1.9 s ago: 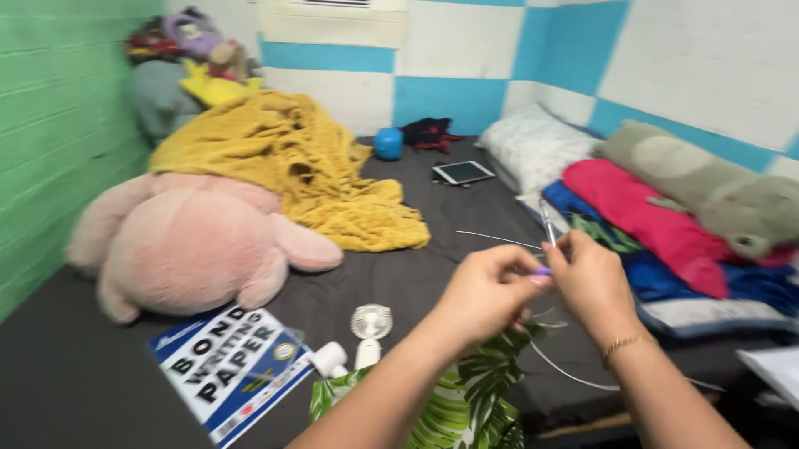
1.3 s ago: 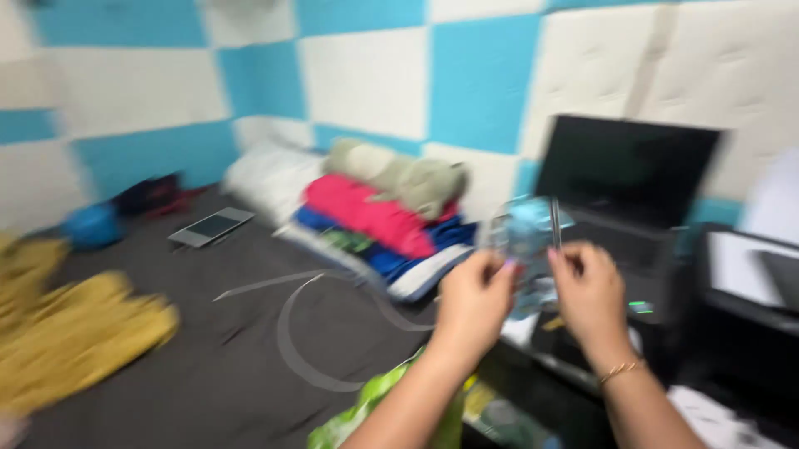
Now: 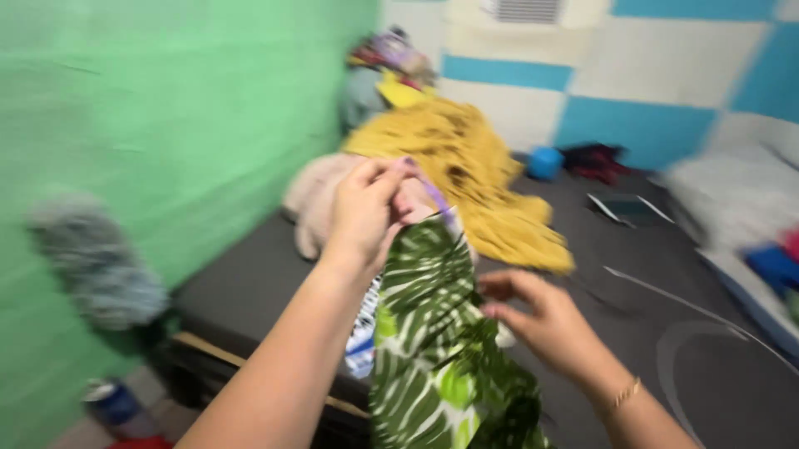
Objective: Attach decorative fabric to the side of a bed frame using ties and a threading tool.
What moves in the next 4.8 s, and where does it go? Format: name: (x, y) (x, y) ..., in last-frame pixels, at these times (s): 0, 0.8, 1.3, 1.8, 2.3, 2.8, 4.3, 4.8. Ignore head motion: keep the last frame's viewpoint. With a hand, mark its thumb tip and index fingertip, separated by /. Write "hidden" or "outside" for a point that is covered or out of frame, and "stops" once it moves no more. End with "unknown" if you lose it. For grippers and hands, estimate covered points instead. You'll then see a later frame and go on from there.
green leaf-print fabric: (443, 355) (118, 327) (267, 390) (186, 392) (65, 396) (100, 408) (149, 410) (162, 404)
purple ribbon tie: (431, 191) (124, 220) (103, 245) (82, 269) (62, 292) (63, 372) (137, 364) (148, 376)
left hand: (405, 166)/(412, 171) (97, 201)/(103, 201) unknown
right hand: (488, 308)/(482, 281) (207, 356)/(238, 314) (373, 420)/(375, 399) (507, 442)/(506, 433) (54, 322)/(68, 299) (124, 370)/(143, 365) (156, 320)/(148, 320) (147, 341)/(144, 336)

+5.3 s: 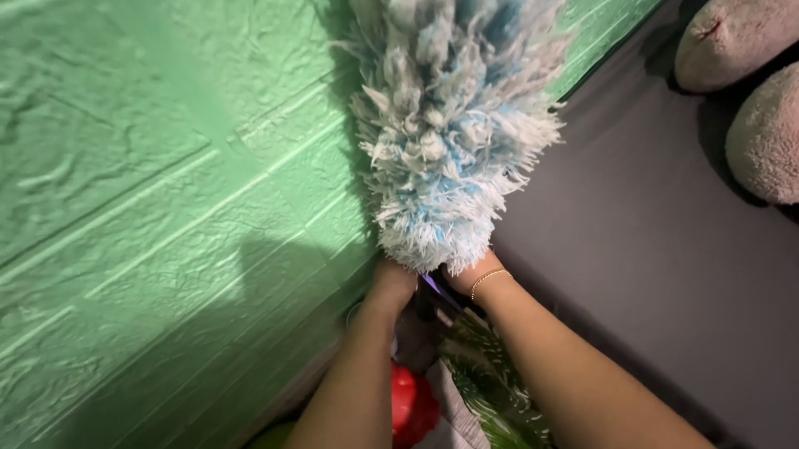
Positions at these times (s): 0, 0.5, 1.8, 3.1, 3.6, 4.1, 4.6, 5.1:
green leaf-print fabric: (493, 380) (493, 380) (492, 374) (520, 391) (485, 373) (521, 440) stops
purple ribbon tie: (431, 282) hidden (454, 275) (439, 260) (440, 257) (421, 261) (390, 303) (390, 280)
left hand: (412, 265)/(415, 254) (416, 262)/(421, 281) (412, 260)/(406, 266) (450, 260)/(446, 273) (436, 254)/(426, 264) (423, 265)/(404, 274) (411, 289)/(420, 276) (407, 282)/(413, 271)
right hand: (445, 252)/(432, 229) (446, 257)/(436, 240) (513, 322)/(503, 314) (565, 381)/(520, 333) (528, 391)/(486, 339) (391, 385)/(384, 362) (386, 382)/(374, 362) (374, 329)/(354, 307)

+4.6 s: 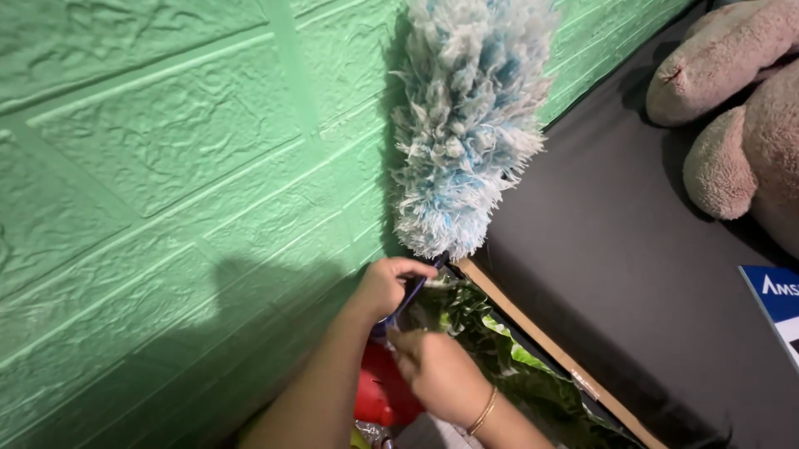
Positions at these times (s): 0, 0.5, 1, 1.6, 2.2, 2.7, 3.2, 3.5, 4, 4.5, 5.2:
green leaf-print fabric: (518, 368) (518, 368) (518, 368) (467, 345) (484, 340) (476, 351) stops
purple ribbon tie: (407, 299) (409, 277) (407, 285) (430, 260) (422, 264) (433, 278) (440, 273) (438, 271) (443, 284) (445, 277) (435, 277)
left hand: (424, 290)/(432, 278) (422, 282)/(427, 273) (405, 260)/(416, 266) (407, 259)/(411, 258) (409, 260)/(419, 262) (426, 268)/(426, 270) (437, 280)/(431, 279) (435, 273)/(431, 276) (440, 281)/(437, 283) (438, 275)/(434, 278) (436, 281)/(438, 279)
right hand: (404, 364)/(393, 348) (399, 314)/(381, 296) (414, 309)/(414, 315) (472, 265)/(477, 261) (520, 309)/(508, 284) (463, 291)/(461, 281) (461, 277)/(456, 270) (450, 274)/(460, 274) (467, 270)/(466, 268) (460, 291)/(448, 287) (450, 275)/(455, 272)

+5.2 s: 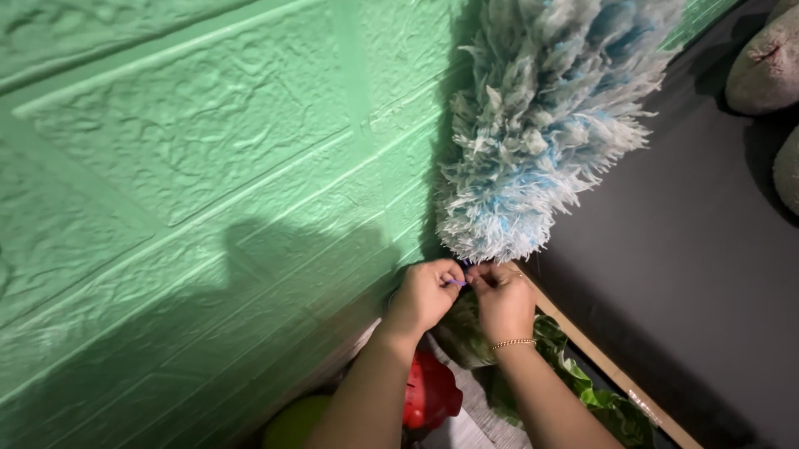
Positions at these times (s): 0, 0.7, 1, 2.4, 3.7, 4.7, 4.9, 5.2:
green leaf-print fabric: (556, 374) (556, 374) (556, 374) (564, 386) (538, 398) stops
purple ribbon tie: (459, 279) (463, 272) (467, 279) (466, 277) (467, 286) (477, 281) (483, 282) (474, 293)
left hand: (460, 284)/(462, 282) (454, 287)/(455, 284) (459, 287)/(460, 287) (461, 290)/(458, 288) (454, 287)/(449, 291) (463, 299)/(462, 297) (492, 325)/(493, 321) (474, 338)/(477, 336)
right hand: (476, 278)/(480, 275) (466, 299)/(468, 287) (483, 301)/(480, 290) (450, 327)/(452, 318) (492, 313)/(498, 325) (490, 294)/(492, 294) stops

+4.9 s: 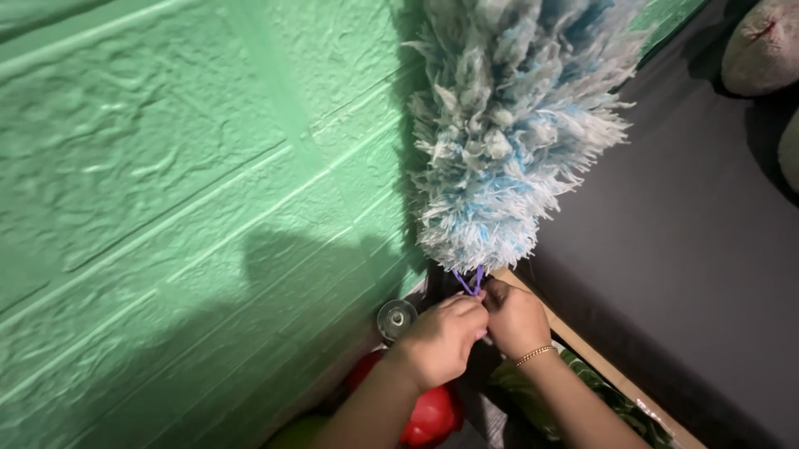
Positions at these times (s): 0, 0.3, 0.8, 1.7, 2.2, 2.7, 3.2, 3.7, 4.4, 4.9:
purple ribbon tie: (471, 284) (464, 295) (467, 281) (465, 289) (470, 283) (456, 277) (463, 280) (467, 276) (460, 271) (456, 265)
blue aerosol spray can: (397, 322) (397, 322) (397, 322) (397, 322) (397, 322) (423, 330) (478, 388) stops
left hand: (480, 330)/(481, 327) (465, 344)/(467, 341) (433, 287)/(430, 289) (453, 319)/(452, 324) (454, 307)/(447, 315) (419, 272)/(429, 278) (411, 245)/(422, 230) (413, 260)/(416, 264) (452, 324)/(453, 323) (443, 275)/(447, 277)
right hand: (480, 293)/(484, 290) (475, 297)/(480, 290) (484, 292)/(489, 295) (464, 299)/(478, 291) (490, 300)/(495, 306) (473, 301)/(488, 292) (483, 295)/(484, 296) (487, 293)/(493, 288) (455, 285)/(455, 287) (459, 296)/(462, 292)

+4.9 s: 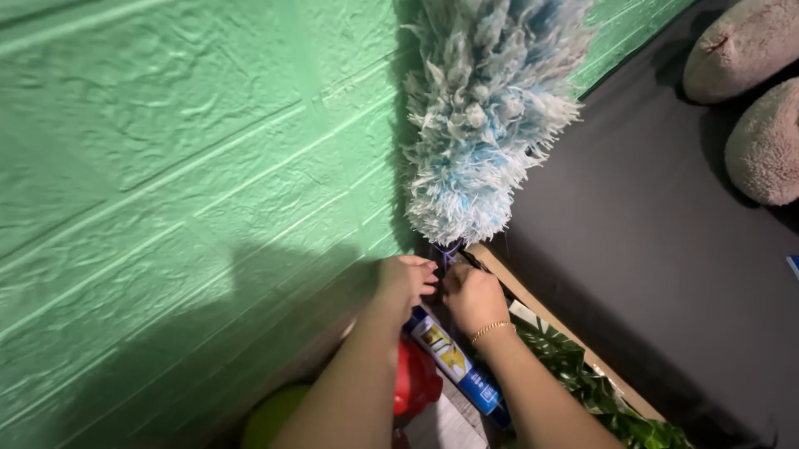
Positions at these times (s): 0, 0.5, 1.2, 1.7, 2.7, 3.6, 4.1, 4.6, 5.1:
left hand: (435, 266)/(438, 267) (451, 264)/(447, 265) (443, 274)/(449, 272) (447, 277)/(451, 274) (450, 274)/(451, 270) (452, 271)/(451, 272) (452, 273)/(449, 274) (440, 278)/(448, 265) (406, 264)/(433, 258)
right hand: (449, 284)/(451, 281) (465, 287)/(465, 285) (464, 260)/(471, 256) (456, 266)/(459, 260) (453, 271)/(460, 255) (457, 270)/(454, 262) (461, 269)/(462, 266) (455, 273)/(454, 262) (385, 283)/(371, 263)

